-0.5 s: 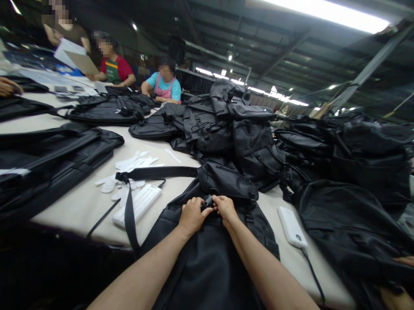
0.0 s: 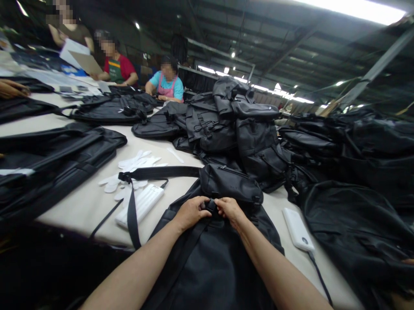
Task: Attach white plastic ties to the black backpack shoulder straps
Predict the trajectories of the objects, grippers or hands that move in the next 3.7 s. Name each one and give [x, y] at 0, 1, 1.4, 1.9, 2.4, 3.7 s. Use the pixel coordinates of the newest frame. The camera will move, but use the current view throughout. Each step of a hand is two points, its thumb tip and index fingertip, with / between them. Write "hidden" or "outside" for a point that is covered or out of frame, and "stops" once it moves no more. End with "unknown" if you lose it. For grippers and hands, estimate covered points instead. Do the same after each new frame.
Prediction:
black backpack with buckled flap: [215, 241] [220, 235] [222, 232] [225, 238] stops
left hand: [210, 214]/[210, 202] [256, 207]/[254, 210] [259, 201]/[256, 204] [254, 203]/[248, 209] [252, 204]/[247, 206] [249, 206]/[244, 209]
right hand: [215, 199]/[215, 205] [253, 219]/[256, 220] [249, 220]/[253, 219] [256, 224]/[255, 222] [258, 226]/[256, 222] [253, 223]/[254, 223]

